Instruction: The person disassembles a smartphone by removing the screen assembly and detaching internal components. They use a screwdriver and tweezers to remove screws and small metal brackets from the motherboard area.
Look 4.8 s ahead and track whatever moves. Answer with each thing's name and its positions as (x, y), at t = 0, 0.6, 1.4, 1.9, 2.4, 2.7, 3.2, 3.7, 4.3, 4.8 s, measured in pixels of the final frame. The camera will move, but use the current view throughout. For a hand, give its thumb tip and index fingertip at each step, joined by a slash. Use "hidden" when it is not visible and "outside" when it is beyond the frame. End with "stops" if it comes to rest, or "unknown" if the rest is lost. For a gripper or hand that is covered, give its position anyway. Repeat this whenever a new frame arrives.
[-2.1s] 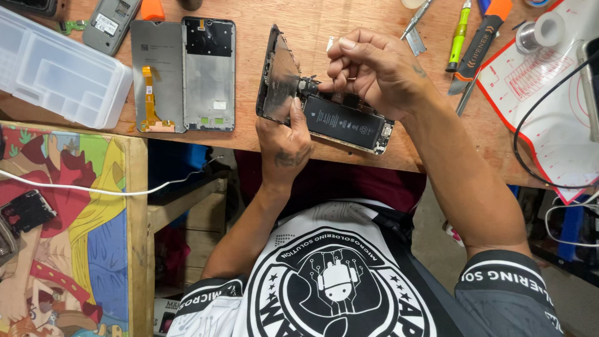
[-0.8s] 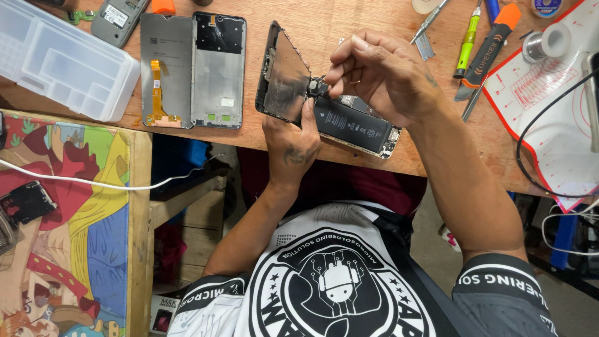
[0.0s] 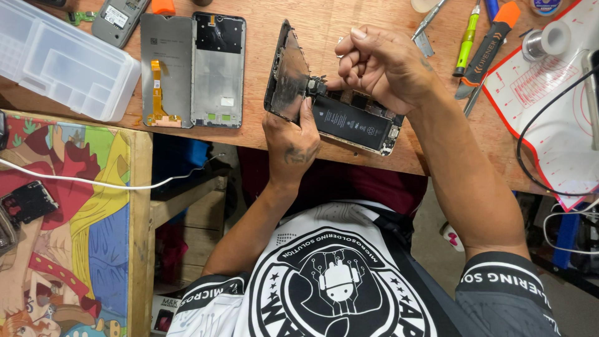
phone screen assembly with metal backplate: (287, 73) (283, 74) (282, 71) (287, 71) (285, 70) (272, 73) (282, 62) (322, 52) (283, 24) (281, 17)
open gold iPhone body with black battery: (354, 119) (354, 119) (354, 119) (354, 119) (354, 119) (354, 119) (354, 119) (354, 119) (354, 119) (347, 106)
left hand: (311, 99)/(309, 101) (314, 103)/(306, 99) (312, 100)/(312, 102) (310, 104)/(313, 108) (312, 101)/(310, 101) (307, 96)/(310, 99) (320, 112)/(321, 94) (290, 79)/(293, 66) (249, 10)/(260, 1) (248, 7)/outside
right hand: (360, 32)/(344, 50) (360, 32)/(344, 48) (357, 33)/(340, 53) (348, 31)/(334, 50) (362, 24)/(343, 43) (364, 30)/(351, 39) (332, 77)/(324, 67) (331, 98)/(333, 92) (376, 91)/(384, 81) (355, 151)/(378, 100)

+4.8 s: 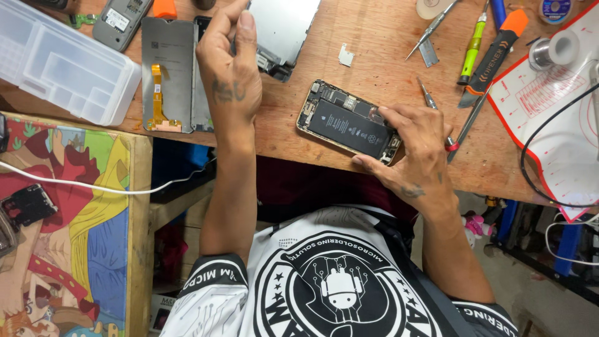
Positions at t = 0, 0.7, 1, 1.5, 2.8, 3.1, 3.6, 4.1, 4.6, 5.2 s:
phone screen assembly with metal backplate: (283, 22) (276, 32) (278, 37) (305, 66) (333, 92) (335, 91) (341, 90) (328, 78) (304, 70) (337, 70)
open gold iPhone body with black battery: (350, 123) (314, 102) (301, 107) (281, 70) stops
silver screwdriver with red cap: (432, 108) (432, 108) (432, 108) (432, 108) (433, 109) (437, 111) (435, 108) (428, 115) (426, 112) (429, 139)
left hand: (248, 13)/outside (241, 49)/(245, 32) (252, 60)/(247, 40) (256, 77)/(269, 63) (313, 110)/(323, 86) (312, 86)/(332, 99) (316, 87)/(332, 109) (311, 77)/(322, 90) (290, 70)/(298, 83) (345, 73)/(336, 63)
right hand: (357, 161)/(382, 110) (315, 161)/(337, 109) (302, 164)/(323, 115) (346, 120)/(362, 95) (436, 125)/(451, 114) (429, 126)/(442, 121) (428, 122)/(440, 119) (427, 126)/(432, 123) (426, 126)/(427, 116) (427, 150)/(432, 144)

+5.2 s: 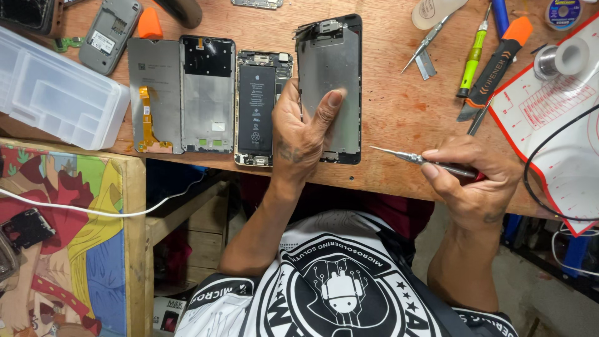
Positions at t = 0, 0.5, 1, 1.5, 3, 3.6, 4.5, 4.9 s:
silver screwdriver with red cap: (427, 161) (422, 162) (421, 165) (418, 165) (415, 158) stops
left hand: (337, 94)/(330, 80) (341, 95)/(331, 86) (348, 100)/(330, 88) (343, 99)/(328, 87) (347, 95)/(328, 90) (350, 98)/(332, 94) (349, 93)/(330, 90) (346, 94)/(330, 76)
right hand: (428, 165)/(433, 160) (420, 164)/(423, 159) (419, 167)/(423, 161) (416, 170)/(420, 158) (410, 155)/(412, 156) (408, 167)/(416, 146) (410, 165)/(418, 151) (410, 159)/(417, 146)

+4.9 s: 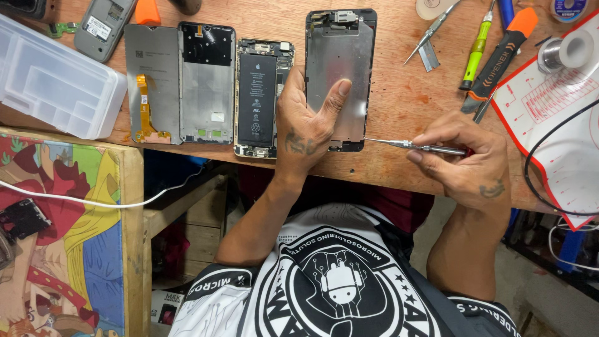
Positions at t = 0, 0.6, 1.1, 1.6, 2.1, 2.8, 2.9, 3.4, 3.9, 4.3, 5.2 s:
silver screwdriver with red cap: (421, 147) (421, 145) (422, 147) (422, 146) (420, 144) (420, 143) (421, 143) (419, 143) (418, 143) (417, 140) (413, 128)
left hand: (352, 84)/(334, 66) (348, 79)/(332, 78) (345, 80)/(332, 76) (345, 80)/(332, 78) (342, 80)/(332, 76) (339, 80)/(331, 72) (340, 80)/(330, 68) (341, 80)/(330, 77) (342, 81)/(331, 73) (336, 74)/(328, 72) unknown
right hand: (413, 152)/(421, 140) (417, 145)/(418, 136) (415, 153)/(423, 134) (415, 156)/(424, 141) (417, 145)/(423, 133) (436, 128)/(428, 124) (450, 128)/(432, 123) (424, 139)/(428, 129) (417, 135)/(420, 127) (418, 135)/(425, 126) (412, 125)/(418, 119)

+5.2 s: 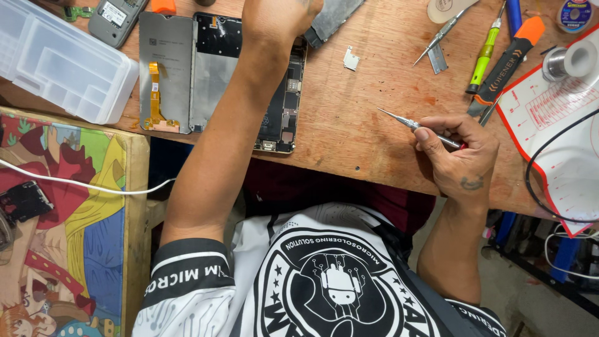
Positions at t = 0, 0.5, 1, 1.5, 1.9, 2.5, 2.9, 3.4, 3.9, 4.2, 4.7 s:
open gold iPhone body with black battery: (280, 101) (280, 101) (280, 101) (280, 101) (266, 96) (283, 106) (299, 110) (325, 109) (334, 122) (335, 122) (327, 118)
silver screwdriver with red cap: (424, 130) (421, 128) (417, 128) (402, 116) (409, 86) stops
right hand: (419, 129)/(425, 123) (415, 127)/(423, 121) (410, 128)/(419, 121) (395, 120)/(403, 117) (303, 160)/(302, 136) (307, 166)/(311, 153) (317, 171)/(321, 158) (353, 163)/(362, 147) (376, 133)/(385, 113) (375, 130)/(383, 114) (402, 116)/(410, 109)

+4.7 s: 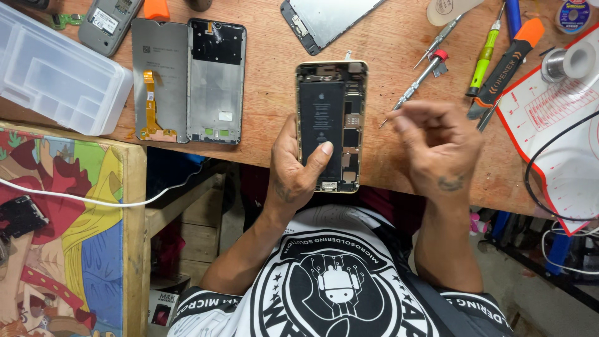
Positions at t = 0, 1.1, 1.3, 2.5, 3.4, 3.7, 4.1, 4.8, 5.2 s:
open gold iPhone body with black battery: (330, 126) (309, 111) (310, 112) (315, 113) (322, 125) (316, 128) stops
small flat gray metal blade: (440, 67) (440, 67) hidden hidden (387, 121) (358, 115) (349, 111) stops
left hand: (329, 144)/(327, 125) (319, 132)/(309, 116) (320, 132)/(310, 116) (326, 132)/(316, 121) (335, 136)/(328, 125) (335, 139)/(333, 128) stops
right hand: (403, 119)/(412, 112) (451, 76)/(456, 66) (446, 75)/(450, 65) (449, 78)/(453, 67) (387, 123)/(390, 116) (359, 118)/(365, 110) (354, 117)/(358, 108) (358, 115)/(364, 108) (356, 116)/(364, 111)

